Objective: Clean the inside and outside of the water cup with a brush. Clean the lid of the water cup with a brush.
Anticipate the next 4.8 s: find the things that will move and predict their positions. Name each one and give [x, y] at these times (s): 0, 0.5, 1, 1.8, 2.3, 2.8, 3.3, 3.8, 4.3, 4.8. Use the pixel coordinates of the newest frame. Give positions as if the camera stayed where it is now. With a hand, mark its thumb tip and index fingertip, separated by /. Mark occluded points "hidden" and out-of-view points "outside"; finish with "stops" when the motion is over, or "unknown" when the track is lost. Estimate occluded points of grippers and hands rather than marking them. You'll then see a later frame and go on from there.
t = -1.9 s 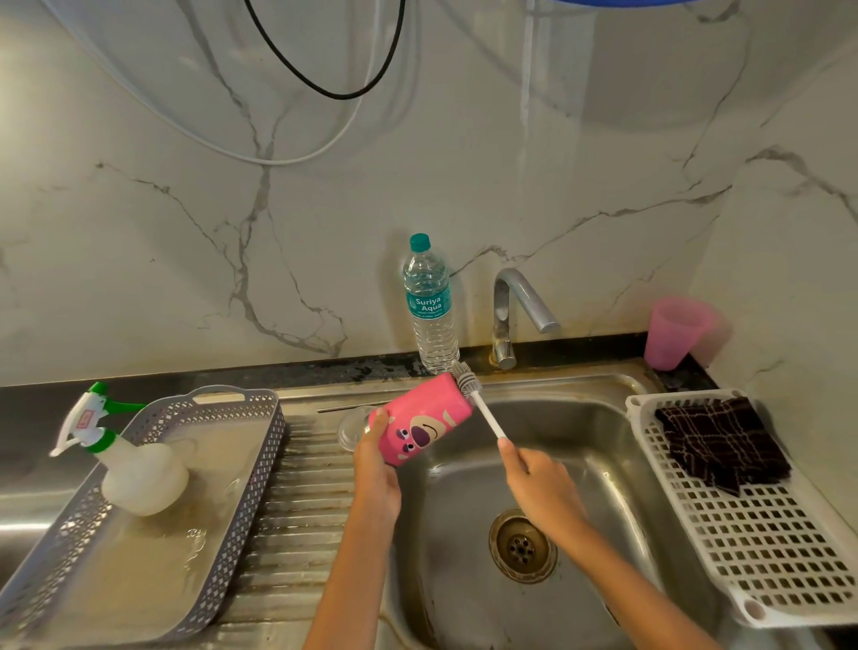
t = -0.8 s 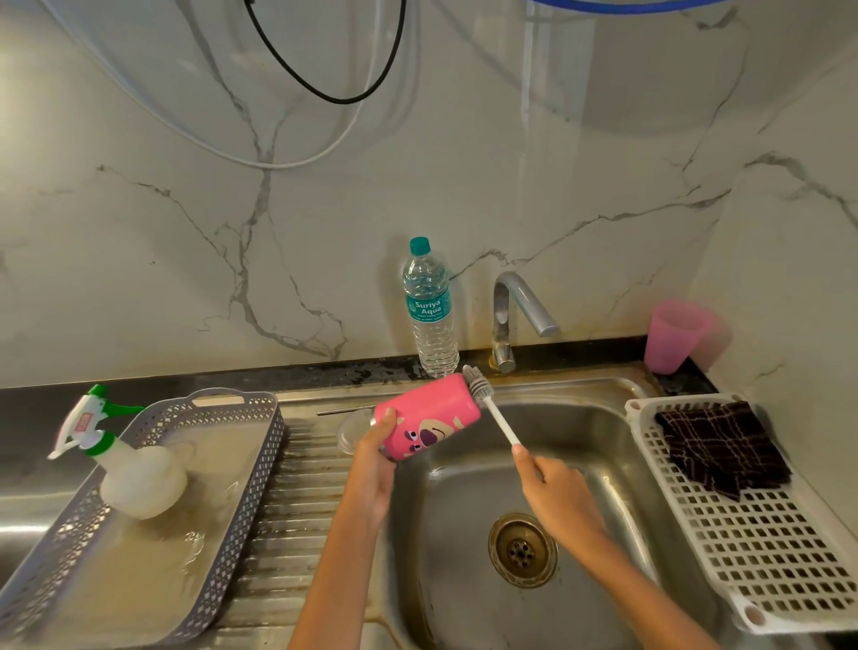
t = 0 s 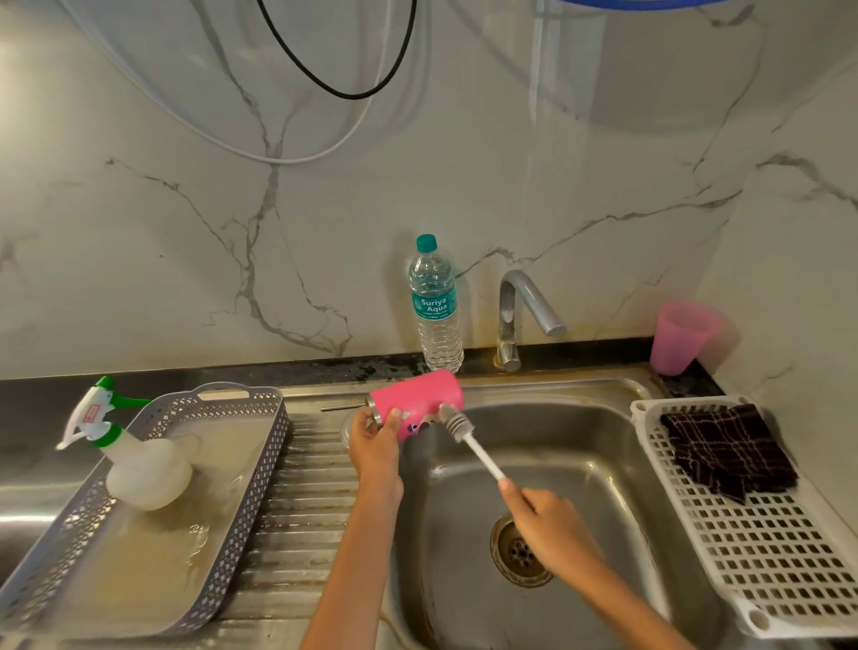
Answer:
pink steel tumbler cup: [416, 403] [434, 416] [423, 406] [351, 446] [332, 461] [326, 466] stops
white bottle brush with grey handle: [492, 468] [507, 431] [506, 448] [493, 453] [479, 459] [489, 457] [516, 458] [515, 481] [571, 456] [576, 459]
clear round plastic cup lid: [347, 429] [347, 429] [347, 429] [347, 429] [347, 429] [391, 433] [431, 437] [467, 441] [514, 446] [531, 414]
left hand: [402, 411]/[389, 404] [411, 428]/[394, 423] [400, 416]/[387, 408] [341, 460]/[343, 442] [331, 483]/[337, 454] [418, 438]/[392, 399] [391, 427]/[364, 401] [445, 415]/[468, 429] [481, 409]/[485, 419] [502, 382]/[496, 381]
right hand: [504, 473]/[527, 523] [515, 442]/[523, 489] [518, 459]/[534, 508] [503, 462]/[521, 508] [487, 466]/[506, 512] [496, 466]/[514, 510] [522, 472]/[541, 510] [528, 483]/[556, 530] [577, 452]/[591, 479] [588, 454]/[600, 476]

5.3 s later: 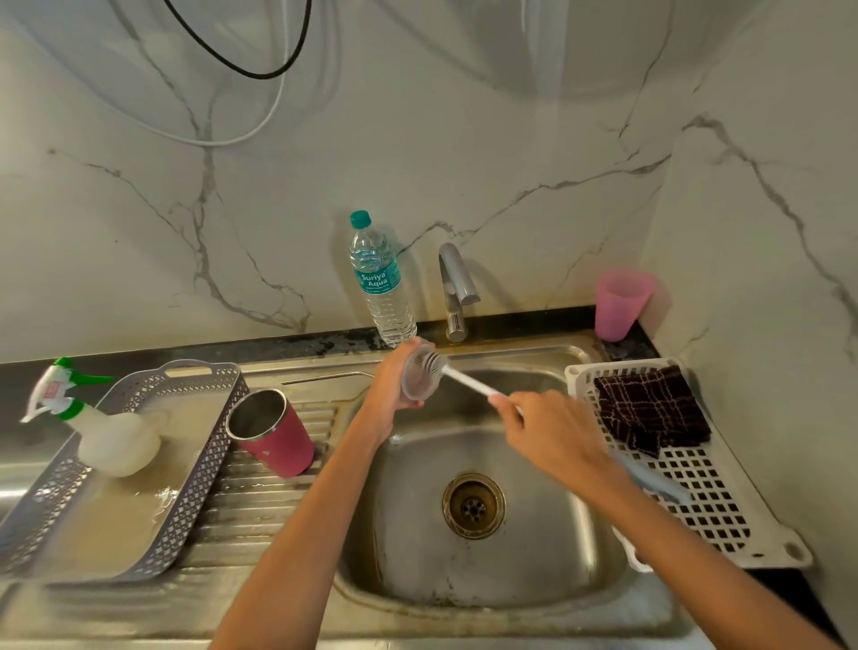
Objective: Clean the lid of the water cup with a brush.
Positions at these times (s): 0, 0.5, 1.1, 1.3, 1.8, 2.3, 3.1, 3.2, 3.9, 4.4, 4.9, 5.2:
white bottle brush with grey handle: [483, 389] [484, 409] [494, 398] [472, 435] [477, 430] [469, 413] [463, 415] [466, 389] [457, 358] [464, 380] [448, 370] [453, 402]
clear round plastic cup lid: [421, 373] [418, 365] [428, 376] [424, 372] [418, 371] [428, 383] [414, 364] [427, 360] [421, 347] [421, 359] [419, 367] [407, 372]
left hand: [425, 341]/[432, 353] [422, 337]/[427, 342] [423, 346]/[437, 355] [418, 338]/[427, 353] [396, 341]/[426, 350] [414, 350]/[439, 370] [393, 331]/[417, 341] [405, 332]/[429, 345] [404, 319]/[409, 317] [407, 333]/[410, 327] [406, 341]/[407, 339] [386, 347]/[407, 357]
right hand: [493, 392]/[508, 417] [493, 413]/[509, 449] [504, 401]/[513, 430] [483, 439]/[496, 473] [492, 437]/[514, 485] [476, 430]/[490, 476] [470, 426]/[480, 470] [473, 399]/[482, 442] [462, 366]/[468, 406] [475, 388]/[486, 434] [455, 375]/[466, 419] [462, 408]/[479, 454]

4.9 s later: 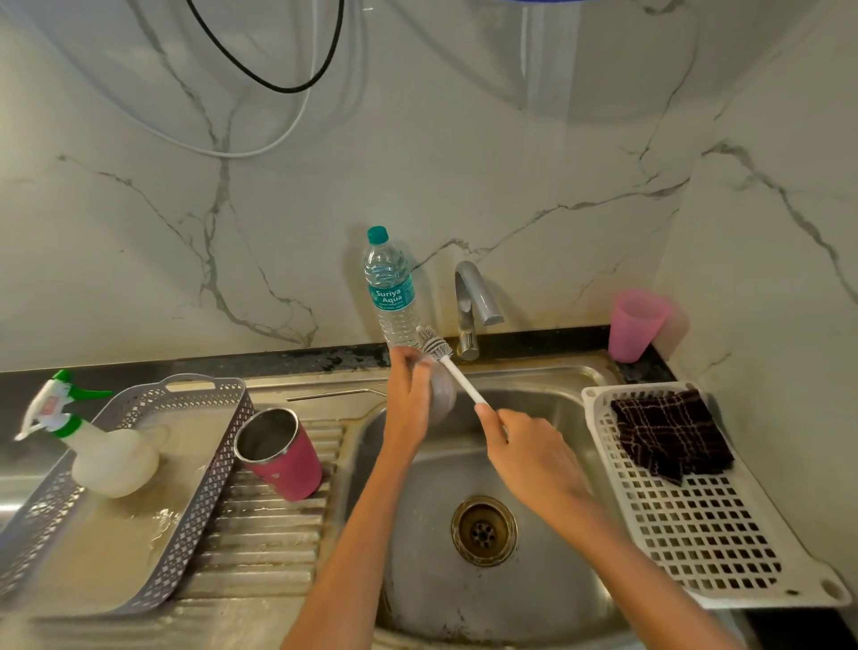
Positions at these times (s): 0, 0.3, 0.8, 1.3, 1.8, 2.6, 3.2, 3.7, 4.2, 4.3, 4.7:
white bottle brush with grey handle: [473, 393] [479, 427] [472, 426] [465, 423] [477, 427] [486, 420] [485, 423] [478, 473] [475, 424] [469, 442] [469, 455]
clear round plastic cup lid: [438, 387] [423, 392] [418, 384] [395, 374] [407, 377] [414, 399] [417, 421] [420, 426] [442, 402] [423, 393] [415, 389]
left hand: [426, 360]/[427, 359] [403, 366]/[422, 376] [396, 359]/[426, 362] [372, 366]/[402, 350] [382, 356]/[407, 355] [405, 365]/[417, 373] [390, 393]/[419, 402] [393, 418]/[420, 414] [413, 384]/[434, 386] [397, 378]/[416, 377] [391, 373]/[409, 371]
right hand: [481, 398]/[491, 444] [489, 433]/[507, 483] [478, 437]/[487, 476] [472, 433]/[485, 481] [484, 439]/[498, 490] [495, 429]/[516, 473] [495, 437]/[517, 483] [484, 481]/[493, 510] [478, 433]/[482, 460] [471, 452]/[476, 476] [472, 463]/[477, 489]

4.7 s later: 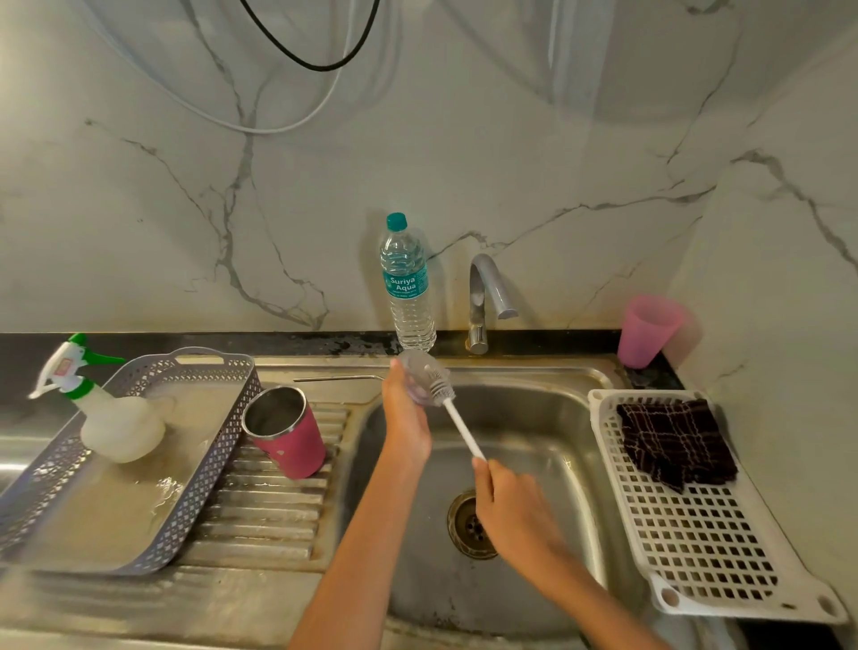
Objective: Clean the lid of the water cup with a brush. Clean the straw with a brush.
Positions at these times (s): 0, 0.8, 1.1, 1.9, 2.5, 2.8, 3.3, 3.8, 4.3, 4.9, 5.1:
white bottle brush with grey handle: [473, 446] [483, 414] [483, 419] [492, 407] [473, 445] [470, 437] [468, 436] [473, 445] [478, 450] [488, 458] [488, 449]
clear round plastic cup lid: [424, 378] [448, 389] [446, 390] [431, 373] [419, 384] [427, 397] [355, 375] [319, 395] [325, 397] stops
bent metal straw: [349, 378] [349, 378] [349, 378] [349, 378] [349, 378] [349, 378] [349, 378] [349, 378] [349, 378] [346, 334] [362, 327]
left hand: [402, 360]/[419, 360] [432, 363]/[445, 373] [430, 362]/[444, 367] [395, 375]/[421, 364] [397, 376]/[420, 367] [397, 386]/[423, 381] [381, 377]/[373, 379] [345, 398]/[335, 393] [358, 383]/[359, 369] [349, 361]/[353, 331] [372, 344]/[379, 329]
right hand: [477, 454]/[479, 480] [487, 418]/[486, 452] [489, 427]/[491, 459] [496, 414]/[497, 448] [478, 453]/[484, 472] [473, 444]/[478, 469] [476, 442]/[482, 477] [478, 450]/[491, 486] [483, 460]/[494, 494] [492, 464]/[485, 479] [490, 462]/[487, 483]

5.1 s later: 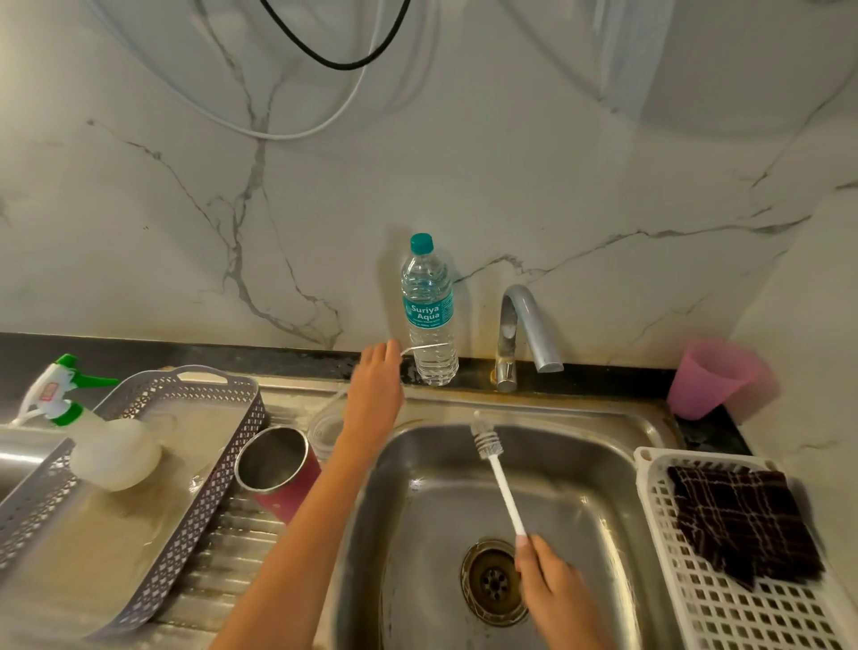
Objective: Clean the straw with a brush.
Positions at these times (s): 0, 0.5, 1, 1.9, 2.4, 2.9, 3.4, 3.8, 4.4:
white bottle brush with grey handle: [516, 520] [522, 525] [555, 502] [519, 512] [499, 528] [510, 521] [507, 529] [512, 532] [526, 522]
bent metal straw: [375, 369] [456, 478] [448, 496] [440, 506] [423, 497] [433, 488] [436, 485] [433, 491] [428, 495]
left hand: [387, 377]/[396, 360] [455, 462]/[465, 461] [443, 476]/[451, 478] [444, 476]/[440, 480] [438, 471]/[431, 481] [444, 458]/[436, 462] [438, 451]/[425, 450] [435, 460]/[424, 451] [426, 464]/[419, 454]
right hand: [517, 536]/[514, 564] [527, 538]/[528, 552] [558, 513]/[561, 528] [524, 529]/[532, 559] [503, 542]/[501, 563] [514, 538]/[510, 559] [514, 544]/[510, 564] [518, 546]/[515, 564] [533, 533]/[526, 556]

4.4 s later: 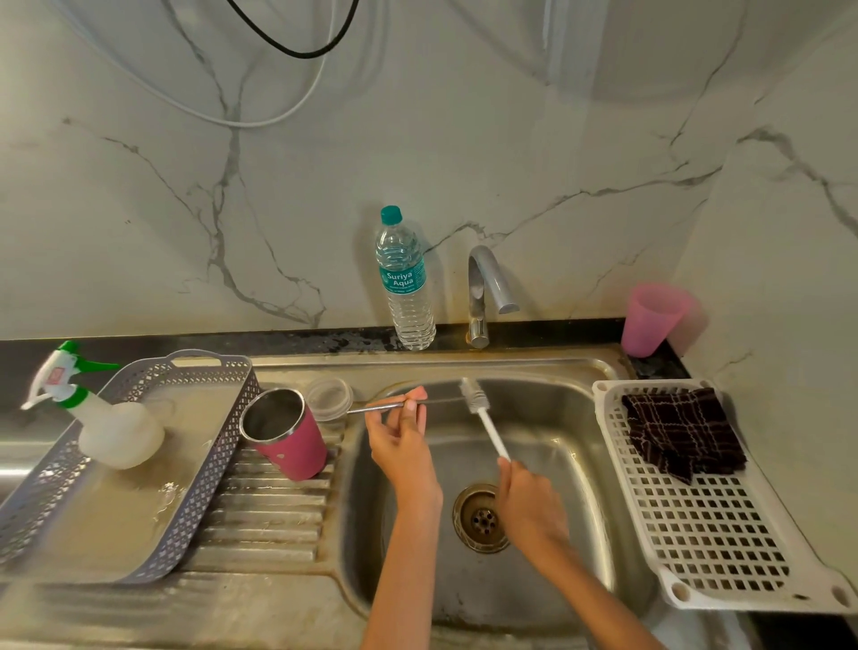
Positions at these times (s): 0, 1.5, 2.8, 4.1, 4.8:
white bottle brush with grey handle: [500, 448] [466, 448] [510, 420] [515, 413] [504, 447]
bent metal straw: [409, 403] [405, 404] [430, 428] [416, 393] [340, 355]
left hand: [410, 404]/[402, 394] [404, 406]/[401, 398] [421, 421]/[444, 423] [409, 390]/[425, 390] [353, 359]/[358, 357]
right hand: [505, 453]/[503, 477] [471, 460]/[480, 475] [517, 423]/[522, 443] [525, 418]/[527, 447] [510, 461]/[515, 465]

